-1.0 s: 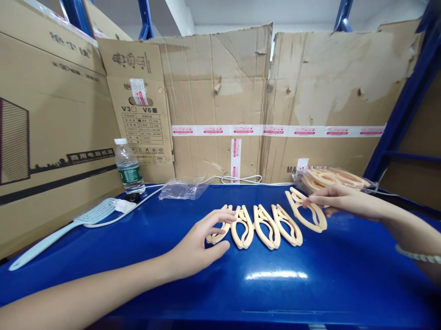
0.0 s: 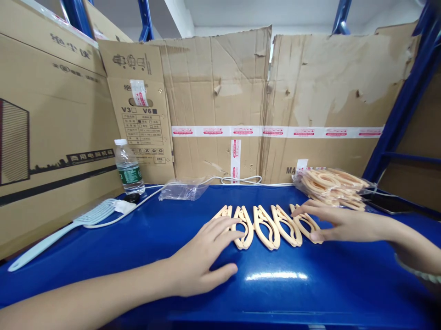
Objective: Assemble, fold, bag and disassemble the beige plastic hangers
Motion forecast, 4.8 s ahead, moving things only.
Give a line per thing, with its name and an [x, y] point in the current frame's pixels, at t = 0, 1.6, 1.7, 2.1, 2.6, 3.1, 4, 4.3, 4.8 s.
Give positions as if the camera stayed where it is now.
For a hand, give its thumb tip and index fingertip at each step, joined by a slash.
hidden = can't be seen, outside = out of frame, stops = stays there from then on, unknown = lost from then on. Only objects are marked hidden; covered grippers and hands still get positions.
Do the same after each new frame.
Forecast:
beige folding plastic hanger: [242, 227] [231, 193] stops
beige folding plastic hanger: [220, 218] [215, 193] stops
clear plastic bag: [183, 191] [183, 191] [183, 191] [183, 191] [178, 189] [250, 208] [252, 232] [252, 234] [261, 233]
left hand: [234, 270]/[247, 240] [242, 208]/[251, 209] [248, 219]/[260, 222] [230, 200]/[236, 195] [200, 193]/[203, 190] [238, 240]/[243, 258] [244, 248]/[244, 237] [239, 244]/[242, 237] [229, 238]/[241, 246]

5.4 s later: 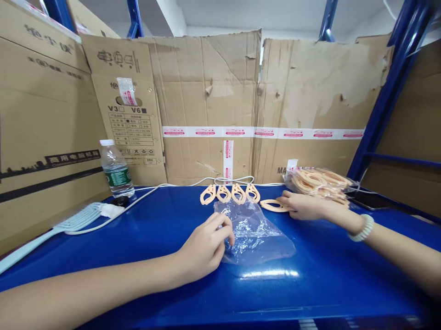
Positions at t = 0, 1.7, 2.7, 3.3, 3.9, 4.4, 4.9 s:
beige folding plastic hanger: [274, 205] hidden [241, 221] [238, 217] stops
beige folding plastic hanger: [253, 193] [253, 193] [253, 193] [253, 193] [267, 200] [242, 246] [220, 222]
clear plastic bag: [252, 234] [238, 231] [231, 234] [237, 236] [235, 236] [231, 234] [226, 237]
left hand: [219, 239]/[232, 245] [232, 261]/[236, 254] [228, 259]/[239, 270] [224, 257]/[227, 253] [218, 241]/[221, 246] [217, 240]/[230, 236] [215, 241]/[230, 238]

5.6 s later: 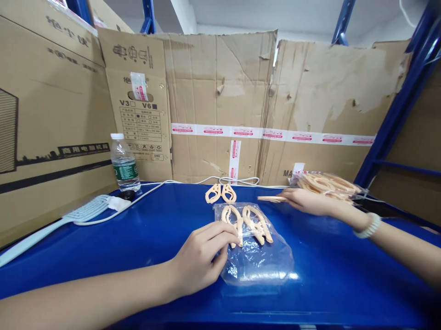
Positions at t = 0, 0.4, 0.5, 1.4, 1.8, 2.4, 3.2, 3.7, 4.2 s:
beige folding plastic hanger: [274, 198] [270, 202] [269, 204] [256, 221] stops
beige folding plastic hanger: [229, 193] [229, 193] [229, 193] [229, 194] [248, 195] [260, 247] [229, 221] stops
beige folding plastic hanger: [213, 193] [213, 193] [213, 193] [213, 193] [213, 193] [213, 193] [213, 193] [211, 195] [225, 193]
left hand: [226, 244]/[242, 246] [228, 247]/[246, 239] [228, 246]/[247, 237] [230, 250]/[247, 252] [228, 251]/[246, 252] [229, 245]/[247, 242] [228, 247]/[243, 250] stops

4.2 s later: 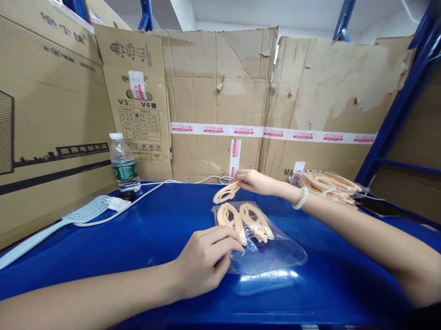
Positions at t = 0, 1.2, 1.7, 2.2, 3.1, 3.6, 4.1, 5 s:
beige folding plastic hanger: [226, 192] [254, 218] [255, 217] [257, 218] hidden hidden hidden hidden
clear plastic bag: [258, 238] [248, 236] [250, 234] [256, 234] [252, 226] [248, 225] stops
left hand: [230, 248]/[245, 252] [228, 242]/[245, 238] [228, 243]/[243, 248] [227, 244]/[242, 249] [228, 241]/[224, 250] [224, 230]/[227, 225] [218, 233]/[221, 240] [214, 237]/[217, 240]
right hand: [236, 183]/[233, 187] [265, 241]/[264, 246] [269, 232]/[267, 236] [285, 224]/[282, 230] [287, 228]/[290, 232] [272, 221]/[277, 219] [272, 224]/[271, 228] [273, 225]/[271, 230]

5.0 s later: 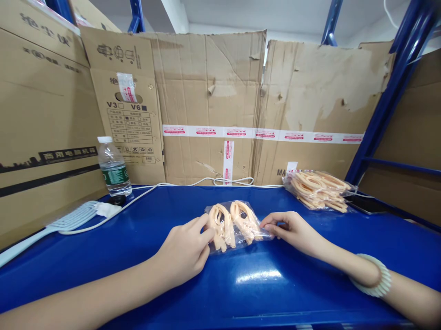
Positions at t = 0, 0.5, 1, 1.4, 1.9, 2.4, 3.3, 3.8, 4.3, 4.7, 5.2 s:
clear plastic bag: [236, 225] [235, 226] [234, 225] [234, 224] [234, 224] [235, 224] [234, 224] [236, 216] [289, 195] [322, 176] [318, 173]
left hand: [203, 241]/[207, 245] [210, 249]/[207, 253] [211, 248]/[210, 250] [213, 243]/[209, 247] [214, 241]/[209, 248] [214, 242]/[211, 246] [213, 242]/[211, 246] [214, 227]/[215, 235] [264, 169]/[259, 178] [299, 156]/[299, 160] [296, 167]/[294, 171]
right hand: [263, 227]/[261, 232] [262, 227]/[259, 232] [265, 244]/[257, 232] [263, 234]/[257, 232] [263, 232]/[263, 237] [265, 231]/[263, 236] [265, 230]/[263, 236] [268, 214]/[266, 220] [302, 160]/[304, 170] [327, 151]/[328, 156] [317, 154]/[327, 159]

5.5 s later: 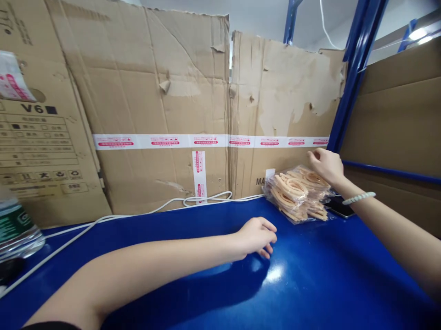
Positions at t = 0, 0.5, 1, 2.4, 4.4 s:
left hand: [276, 241]/[277, 232] outside outside outside [299, 190]/[294, 190]
right hand: [310, 153]/[311, 160] [307, 196]/[301, 200] [294, 234]/[290, 241] [277, 259]/[277, 268] [321, 178]/[325, 184]

